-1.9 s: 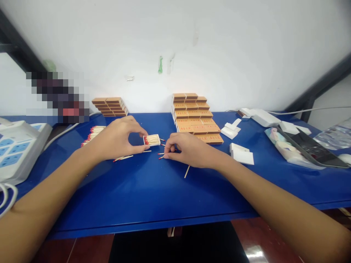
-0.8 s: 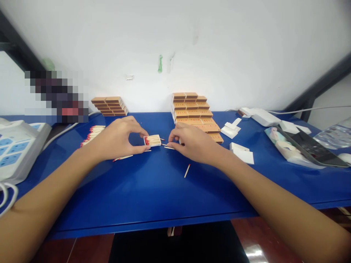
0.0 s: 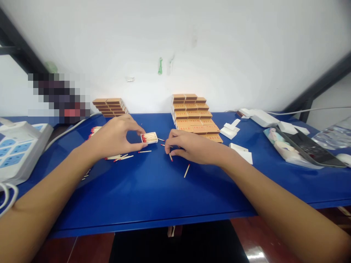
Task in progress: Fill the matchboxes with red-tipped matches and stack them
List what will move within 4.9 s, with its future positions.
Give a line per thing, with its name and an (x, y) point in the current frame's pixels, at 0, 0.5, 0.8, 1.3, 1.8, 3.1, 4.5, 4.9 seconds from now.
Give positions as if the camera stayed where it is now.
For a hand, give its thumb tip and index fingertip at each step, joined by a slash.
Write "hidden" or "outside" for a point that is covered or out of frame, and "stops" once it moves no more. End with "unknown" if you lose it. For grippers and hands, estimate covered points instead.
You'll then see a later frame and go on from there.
white matchbox tray: (150, 138) (149, 137) (150, 139) (158, 147) (159, 148) (159, 149) (160, 151) (160, 152)
small bunch of red-tipped matches: (169, 154) (165, 148) (166, 148) (160, 144) hidden hidden hidden hidden
left hand: (147, 143)/(145, 139) (145, 143)/(144, 138) (145, 144)/(144, 139) (155, 151)/(155, 146) (156, 154)/(157, 147) (155, 154)/(156, 148) (155, 156)/(156, 149) (158, 158)/(157, 151)
right hand: (174, 152)/(170, 157) (170, 147)/(171, 146) (170, 144)/(173, 148) (164, 142)/(167, 144) (166, 149)/(166, 150) (170, 152)/(172, 152) (163, 148)/(161, 148) (163, 151)/(164, 150)

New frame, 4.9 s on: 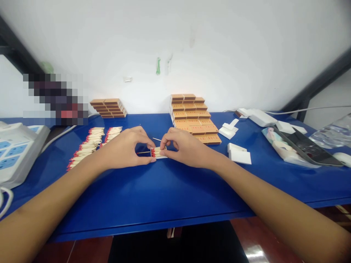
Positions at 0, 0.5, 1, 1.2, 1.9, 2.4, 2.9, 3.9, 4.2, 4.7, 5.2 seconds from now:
white matchbox tray: (159, 153) (158, 151) (158, 146) (161, 137) (163, 134) (163, 132) hidden hidden hidden hidden hidden
orange-brown matchbox sleeve: (111, 101) (111, 101) (112, 99) (113, 99) (147, 132) (152, 132) (153, 127) (198, 97) (197, 97) (200, 96) (200, 96)
left hand: (157, 159)/(156, 151) (115, 104)/(111, 98) (122, 101)/(113, 102) (124, 104)/(115, 100) (150, 138)/(148, 128) (154, 141)/(150, 128) (156, 134)/(149, 120) (159, 117)/(155, 119) (176, 101)/(165, 104) (169, 97)/(158, 100) (104, 101)/(100, 101)
right hand: (162, 152)/(163, 151) (160, 158)/(164, 150) (161, 153)/(164, 145) (163, 144)/(167, 138) (164, 140)/(166, 133) (159, 141)/(162, 130) (160, 136)/(154, 116) (200, 102)/(203, 96) (197, 102)/(201, 103) (201, 93)/(206, 94) (157, 141)/(159, 142)

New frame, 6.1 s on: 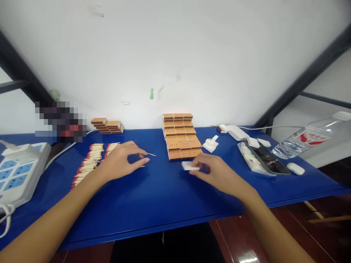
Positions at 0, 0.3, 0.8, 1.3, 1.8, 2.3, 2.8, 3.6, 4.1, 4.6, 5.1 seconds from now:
white matchbox tray: (190, 167) (144, 153) (138, 150) (129, 140) (131, 141) (134, 146) (141, 153) (138, 150) (142, 154) stops
small bunch of red-tipped matches: hidden hidden hidden (123, 175) (121, 177) (132, 169) (146, 153) hidden hidden hidden hidden
pair of red-tipped matches: hidden hidden hidden hidden hidden (131, 176) (131, 176) (135, 165) (144, 152) hidden hidden
left hand: (148, 159)/(148, 156) (144, 158)/(143, 154) (139, 155)/(137, 148) (129, 146)/(125, 142) (130, 147)/(128, 140) (133, 152)/(132, 145) (143, 160)/(143, 150) (138, 157)/(138, 147) (143, 161)/(145, 152) stops
right hand: (192, 171)/(194, 171) (146, 157)/(145, 157) (143, 154)/(140, 154) (132, 174)/(135, 175) (124, 176)/(128, 176) (137, 167)/(140, 169) (147, 152)/(147, 154) (139, 162)/(140, 165) (146, 151)/(147, 153) (150, 156)/(151, 157) (149, 154)/(151, 157)

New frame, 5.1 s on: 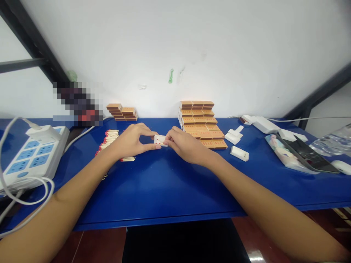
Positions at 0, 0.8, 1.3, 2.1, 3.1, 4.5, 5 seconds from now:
white matchbox tray: (160, 140) (160, 136) (153, 129) (156, 132) (150, 125) (149, 127) (150, 132)
single red-tipped match: (169, 143) (169, 143) (164, 141) (159, 131) hidden hidden hidden
small bunch of red-tipped matches: hidden (127, 159) (127, 159) (127, 159) (130, 162) (134, 161) (153, 131)
left hand: (162, 147)/(161, 138) (161, 144)/(160, 136) (154, 134)/(149, 132) (158, 139)/(157, 131) (152, 129)/(145, 130) (153, 133)/(145, 132) (152, 138)/(150, 134)
right hand: (166, 141)/(168, 144) (167, 134)/(168, 138) (165, 139)/(167, 142) (164, 132)/(162, 132) (134, 163)/(140, 162) (145, 157)/(142, 156) (159, 132)/(161, 131)

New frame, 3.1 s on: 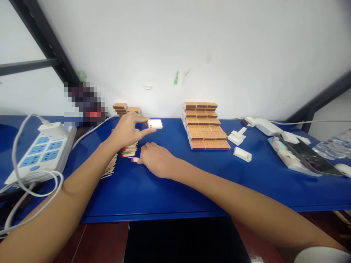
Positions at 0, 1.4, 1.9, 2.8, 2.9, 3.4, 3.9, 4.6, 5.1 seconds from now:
white matchbox tray: (155, 124) (155, 126) (156, 131) (154, 128) (153, 125) (151, 123) (151, 125) (150, 125) (148, 121)
small bunch of red-tipped matches: (135, 160) (139, 159) (158, 130) hidden hidden hidden hidden hidden hidden
pair of red-tipped matches: hidden (138, 163) (138, 163) (138, 163) (138, 163) (131, 161) (137, 152) (149, 128) hidden
left hand: (157, 128)/(150, 129) (159, 131)/(150, 131) (157, 137)/(155, 133) (156, 132)/(152, 132) (155, 130)/(150, 131) (154, 126)/(147, 127) (151, 129)/(146, 129) (152, 130)/(149, 130) (151, 125)/(144, 127)
right hand: (139, 161)/(144, 160) (150, 155)/(146, 154) (164, 131)/(165, 130) (155, 131)/(157, 132) (148, 138)/(153, 140) (134, 160)/(138, 158) (140, 150)/(144, 150) (148, 133)/(150, 135) (127, 159)/(131, 158)

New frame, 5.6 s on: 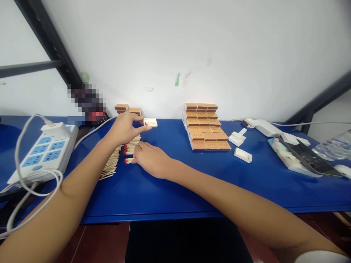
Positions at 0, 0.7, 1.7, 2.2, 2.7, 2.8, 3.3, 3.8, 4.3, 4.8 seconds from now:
white matchbox tray: (150, 123) (154, 130) (158, 133) (158, 133) (153, 125) (153, 125) (152, 124) (153, 124) (154, 130) (155, 129)
small bunch of red-tipped matches: (129, 161) (157, 129) (157, 131) hidden hidden hidden hidden hidden hidden hidden
small bunch of red-tipped matches: hidden (133, 161) (133, 161) (133, 161) (133, 161) (133, 160) (131, 164) (132, 161) (157, 127) (155, 128)
left hand: (152, 127)/(146, 128) (155, 135)/(153, 132) (159, 138)/(159, 134) (158, 138)/(157, 134) (155, 129)/(149, 129) (154, 129)/(150, 128) (154, 129)/(150, 128) (155, 129)/(149, 129) (155, 135)/(153, 132) (157, 134)/(152, 133)
right hand: (130, 160)/(136, 157) (160, 129)/(161, 131) (159, 131)/(162, 133) (158, 128)/(161, 130) (145, 153)/(148, 155) (139, 157)/(143, 159) (135, 161)/(138, 162) (136, 158)/(140, 157) (163, 127)/(163, 128) (158, 127)/(159, 129)

